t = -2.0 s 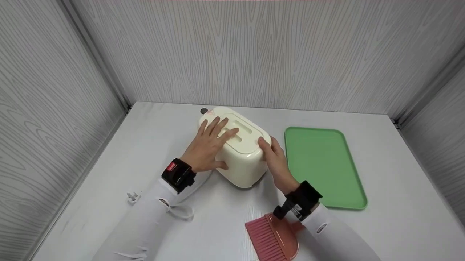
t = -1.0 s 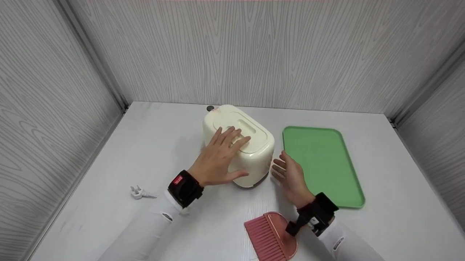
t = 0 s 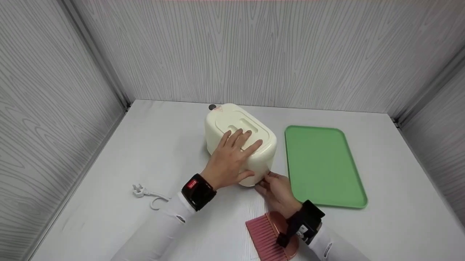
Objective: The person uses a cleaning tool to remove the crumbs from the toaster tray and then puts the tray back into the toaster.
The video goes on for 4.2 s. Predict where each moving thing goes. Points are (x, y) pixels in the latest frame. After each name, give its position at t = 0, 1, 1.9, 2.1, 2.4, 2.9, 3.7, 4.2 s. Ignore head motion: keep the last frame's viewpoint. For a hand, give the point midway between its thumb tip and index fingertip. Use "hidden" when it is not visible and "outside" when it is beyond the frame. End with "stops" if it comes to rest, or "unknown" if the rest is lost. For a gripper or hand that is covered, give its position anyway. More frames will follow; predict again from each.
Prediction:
metal crumb tray: hidden (263, 179) (264, 180) (264, 180) (265, 180) (266, 182) (268, 184) (270, 186)
right hand: (258, 169) (259, 174) (260, 174) (261, 174) (264, 175) (269, 179) (273, 181) (278, 185)

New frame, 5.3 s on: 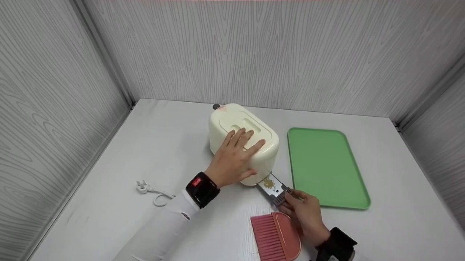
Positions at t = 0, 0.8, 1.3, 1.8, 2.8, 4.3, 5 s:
metal crumb tray: (274, 188) (276, 190) (278, 192) (282, 194) (290, 202) (312, 186) (308, 174)
right hand: (285, 190) (288, 192) (293, 193) (300, 196) (313, 208) (335, 195) (328, 188)

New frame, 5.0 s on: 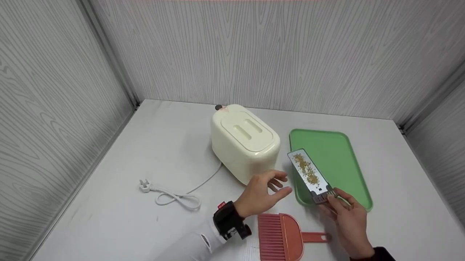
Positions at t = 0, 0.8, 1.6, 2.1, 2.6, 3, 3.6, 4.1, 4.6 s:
left hand: (287, 180) (296, 182) (293, 184) (291, 185) (289, 184) (291, 180) (287, 177) stops
right hand: (329, 190) (316, 188) (316, 186) (304, 188) (305, 184) (305, 183) (311, 192) (305, 225) (300, 233)

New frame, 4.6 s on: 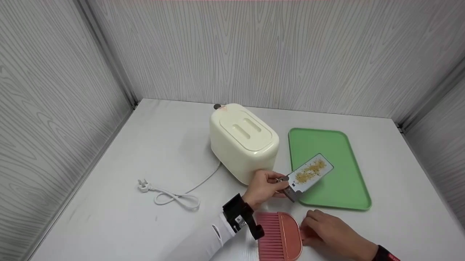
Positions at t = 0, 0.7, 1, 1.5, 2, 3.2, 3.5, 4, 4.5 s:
metal crumb tray: (308, 175) (308, 176) (308, 176) (307, 176) (306, 176) (300, 185) (300, 185) (300, 184) (304, 176)
pink hand brush: (283, 236) (286, 235) (289, 237) (313, 235) (336, 205) (320, 164) (320, 165) (322, 165) (330, 163)
left hand: (285, 178) (284, 179) (284, 179) (285, 180) (285, 180) (293, 173) stops
right hand: (299, 232) (299, 230) (305, 231) (328, 226) (355, 203) (339, 159) (338, 159) (341, 159) (348, 158)

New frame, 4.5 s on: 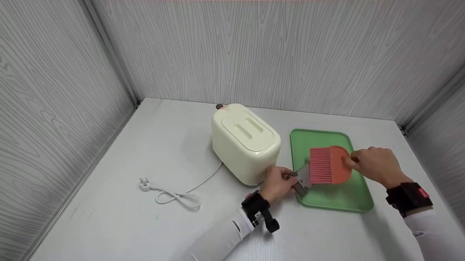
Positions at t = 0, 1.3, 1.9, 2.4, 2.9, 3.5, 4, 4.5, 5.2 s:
pink hand brush: (332, 165) (344, 152) (340, 158) (347, 162) (351, 156) (327, 166) (331, 169) (341, 167) (352, 160)
right hand: (350, 160) (364, 154) (360, 160) (368, 164) (373, 160) (349, 165) (352, 168) (363, 167) (374, 163)

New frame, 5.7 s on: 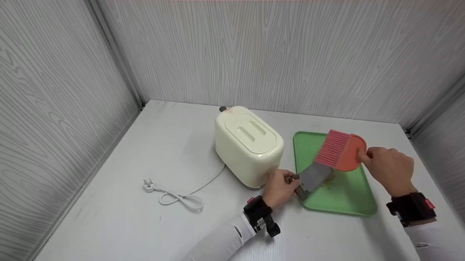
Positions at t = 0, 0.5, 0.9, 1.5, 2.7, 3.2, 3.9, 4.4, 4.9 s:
metal crumb tray: (312, 178) (311, 179) (312, 177) (311, 175) (302, 180) (301, 182) (305, 178) (309, 176) (311, 176)
pink hand brush: (342, 151) (339, 154) (345, 154) (351, 160) (332, 171) (328, 175) (335, 174) (343, 170) (353, 164)
right hand: (365, 156) (360, 157) (367, 159) (372, 164) (355, 172) (352, 176) (359, 176) (366, 173) (375, 169)

